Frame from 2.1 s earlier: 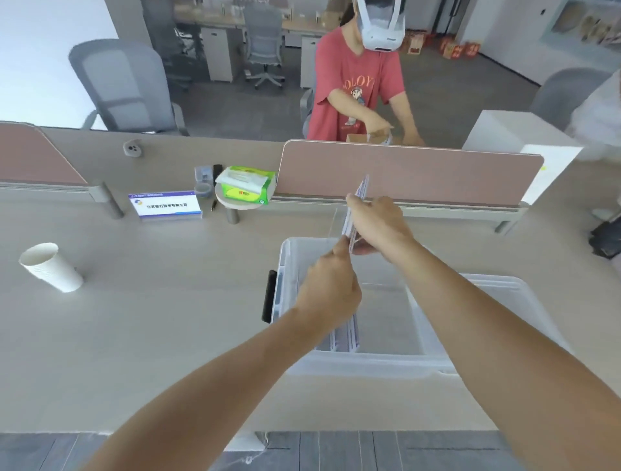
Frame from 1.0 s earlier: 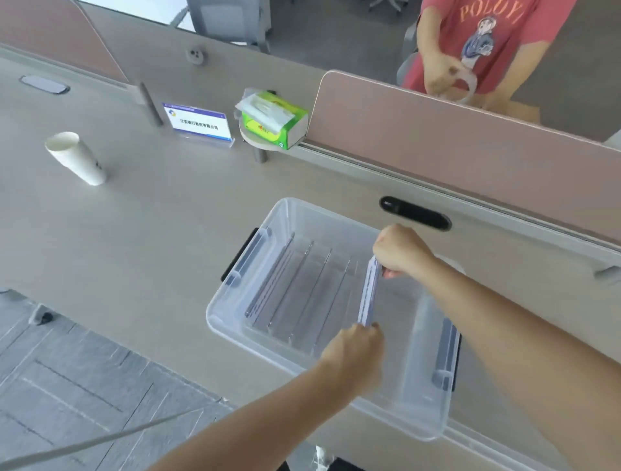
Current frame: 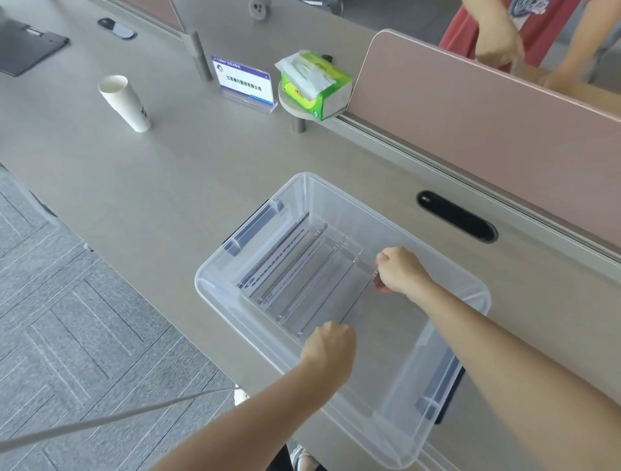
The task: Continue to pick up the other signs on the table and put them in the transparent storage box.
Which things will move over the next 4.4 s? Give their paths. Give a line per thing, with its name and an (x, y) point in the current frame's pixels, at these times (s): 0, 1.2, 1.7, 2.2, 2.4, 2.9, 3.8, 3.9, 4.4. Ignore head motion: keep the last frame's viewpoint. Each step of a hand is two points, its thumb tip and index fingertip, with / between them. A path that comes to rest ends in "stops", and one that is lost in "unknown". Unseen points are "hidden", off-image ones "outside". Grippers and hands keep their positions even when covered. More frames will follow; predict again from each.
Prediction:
acrylic name sign with blue and white card: (357, 300) (352, 309) (343, 317) stops
acrylic name sign with blue and yellow logo: (244, 82) (244, 82) (244, 82) (244, 82) (244, 82) (244, 82) (243, 81) (248, 87) (254, 96)
left hand: (327, 350)/(338, 339) (329, 351)/(335, 340) (309, 315)/(312, 321) (134, 174)/(131, 195) (88, 132)/(74, 158) (85, 62)/(71, 78) (186, 45)/(194, 57) (197, 48)/(201, 60) (216, 50)/(214, 63)
right hand: (387, 262)/(379, 271) (380, 274)/(378, 265) (373, 246)/(380, 254) (170, 164)/(192, 185) (130, 137)/(146, 154) (143, 81)/(159, 96) (247, 59)/(253, 69) (256, 67)/(261, 77) (257, 69)/(271, 87)

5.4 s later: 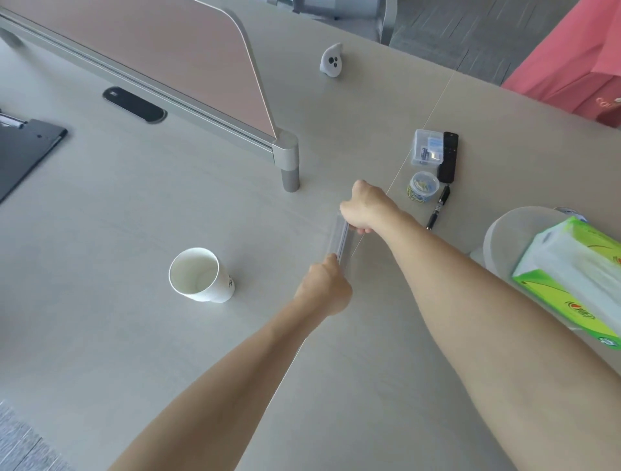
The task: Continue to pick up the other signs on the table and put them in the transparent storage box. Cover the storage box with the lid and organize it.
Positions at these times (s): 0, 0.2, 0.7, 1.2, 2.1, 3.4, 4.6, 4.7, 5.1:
acrylic name sign with blue and yellow logo: (341, 239) (349, 245) (465, 343) outside hidden outside outside outside outside
left hand: (326, 279)/(332, 267) (329, 293)/(335, 271) (521, 468)/(424, 360) outside unknown
right hand: (350, 205)/(356, 201) (360, 209)/(365, 202) (564, 314)/(531, 251) unknown

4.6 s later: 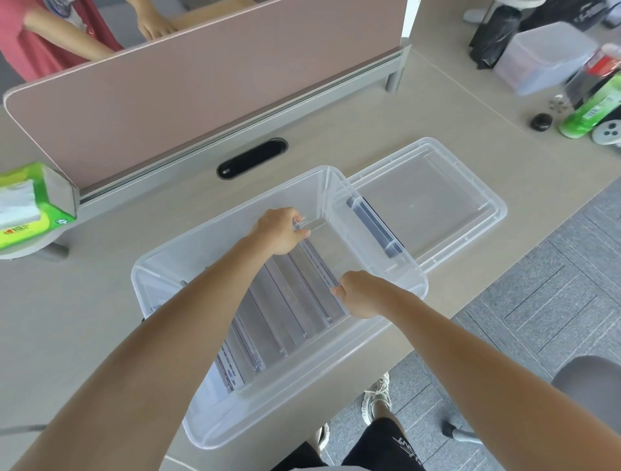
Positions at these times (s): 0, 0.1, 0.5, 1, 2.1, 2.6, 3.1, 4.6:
transparent storage box lid: (419, 206) (419, 206) (419, 206) (419, 206) (419, 206) (425, 203) (432, 189) (504, 121)
left hand: (310, 230)/(296, 218) (311, 229)/(296, 218) (314, 214)/(297, 200) (379, 172)/(366, 188) (403, 122)/(395, 148) (375, 173)/(345, 193) (395, 185)/(370, 186) (409, 96)/(367, 138)
right hand: (336, 286)/(352, 298) (337, 287)/(354, 297) (331, 291)/(357, 295) (430, 191)/(428, 204) (503, 101)/(503, 110) (449, 141)/(436, 142) (457, 143)/(445, 148) (564, 42)/(547, 60)

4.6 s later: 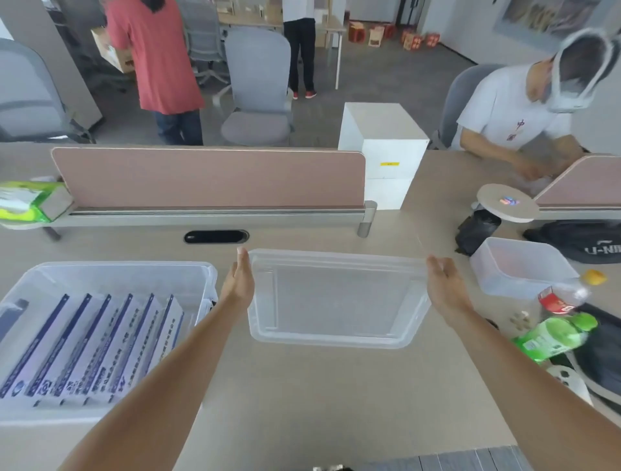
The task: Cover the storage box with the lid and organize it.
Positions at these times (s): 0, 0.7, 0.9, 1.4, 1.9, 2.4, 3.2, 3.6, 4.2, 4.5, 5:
transparent storage box lid: (338, 296) (349, 346) (356, 359) (365, 351) (275, 351) (98, 362) (63, 316) (87, 332) (167, 305) (230, 286) (250, 290)
transparent storage box with black latches: (102, 340) (102, 340) (102, 340) (102, 340) (102, 340) (102, 340) (102, 340) (110, 347) (179, 323) (236, 305) (254, 306)
left hand: (240, 239)/(245, 258) (247, 340)/(249, 330) (273, 360)/(268, 355) (277, 344)/(266, 352) (131, 376)/(132, 377) outside outside outside (62, 323)/(60, 328) (129, 308)/(123, 312) (150, 301)/(150, 312)
right hand: (432, 256)/(431, 265) (442, 335)/(442, 331) (455, 364)/(450, 362) (445, 365)/(452, 385) (382, 337)/(382, 361) (251, 323)/(254, 339) (164, 283)/(172, 310) (185, 311)/(186, 338) (254, 286)/(261, 310) (310, 268)/(317, 288) (333, 281)/(334, 290)

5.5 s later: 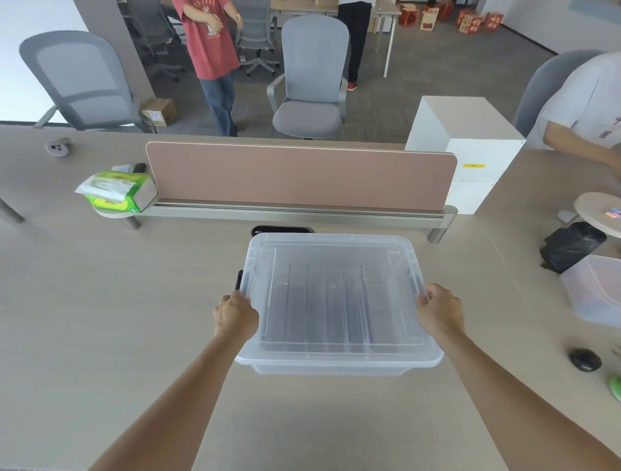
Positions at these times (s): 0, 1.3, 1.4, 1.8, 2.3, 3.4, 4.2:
left hand: (241, 302)/(239, 301) (310, 297)/(291, 268) (309, 299)/(291, 274) (313, 298)/(298, 272) (270, 268)/(243, 257) (253, 263)/(237, 278) (252, 263)/(241, 274)
right hand: (426, 296)/(428, 307) (382, 296)/(390, 267) (378, 305)/(388, 276) (376, 299)/(387, 277) (389, 283)/(414, 259) (413, 267)/(427, 275) (415, 267)/(424, 274)

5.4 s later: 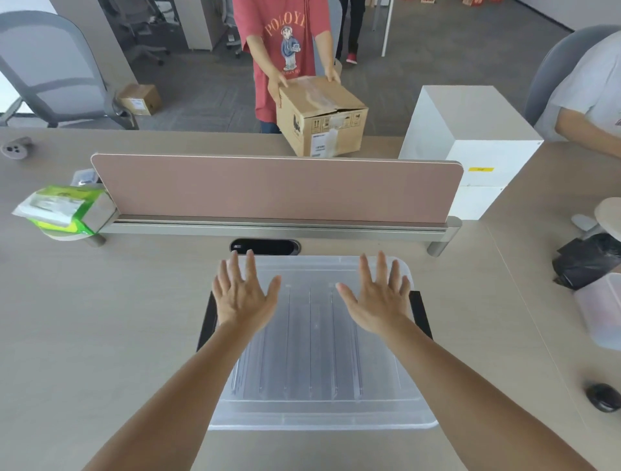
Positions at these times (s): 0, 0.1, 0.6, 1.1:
left hand: (276, 277)/(247, 253) (285, 275)/(258, 248) (296, 301)/(277, 267) (296, 336)/(281, 298)
right hand: (342, 282)/(367, 253) (338, 280)/(362, 251) (339, 311)/(355, 274) (340, 347)/(357, 306)

